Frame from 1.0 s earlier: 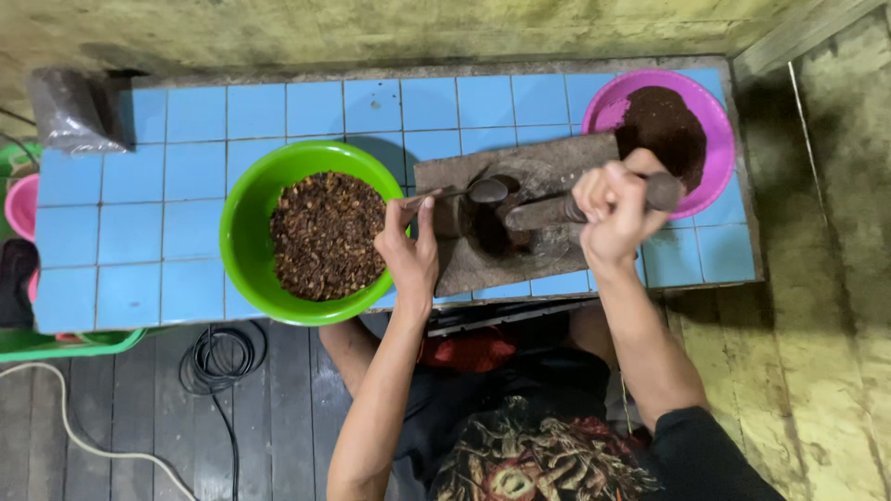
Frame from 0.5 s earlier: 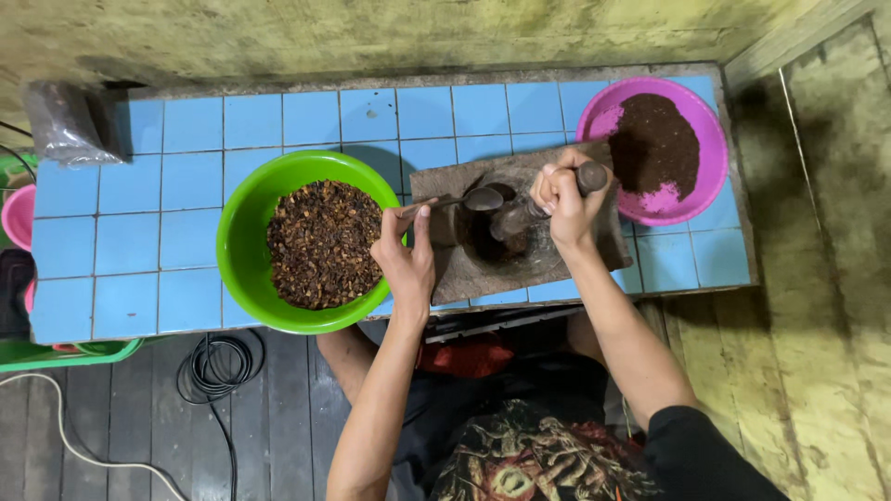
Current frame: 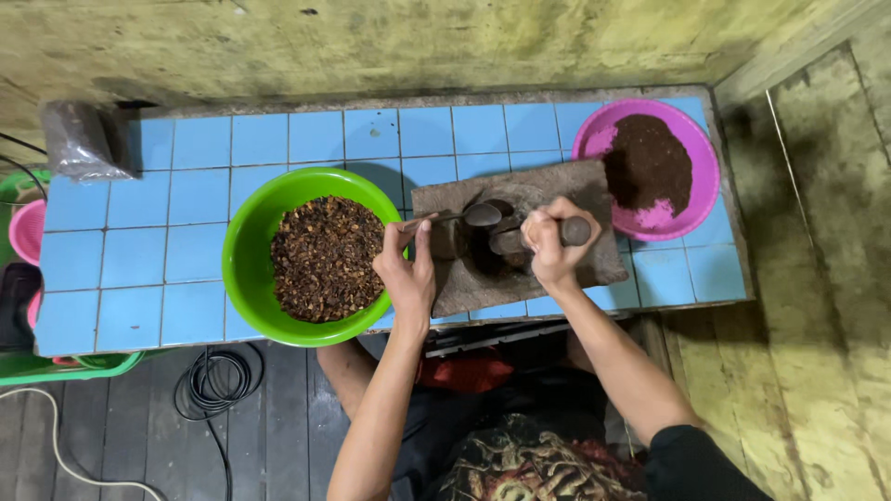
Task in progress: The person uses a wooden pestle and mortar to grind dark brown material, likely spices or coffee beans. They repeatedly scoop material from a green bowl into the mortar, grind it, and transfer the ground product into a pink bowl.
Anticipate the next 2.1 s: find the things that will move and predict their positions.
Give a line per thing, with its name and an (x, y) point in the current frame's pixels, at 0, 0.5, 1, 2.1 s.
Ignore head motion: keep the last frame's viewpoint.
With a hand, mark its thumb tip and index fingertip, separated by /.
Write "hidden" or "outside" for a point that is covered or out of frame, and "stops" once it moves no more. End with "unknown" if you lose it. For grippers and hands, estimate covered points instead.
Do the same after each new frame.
wooden pestle: (537, 237) (573, 224) (541, 225) (541, 227)
right hand: (532, 209)/(543, 240) (576, 190)/(586, 224) (540, 193)/(544, 221) (533, 200)/(541, 232)

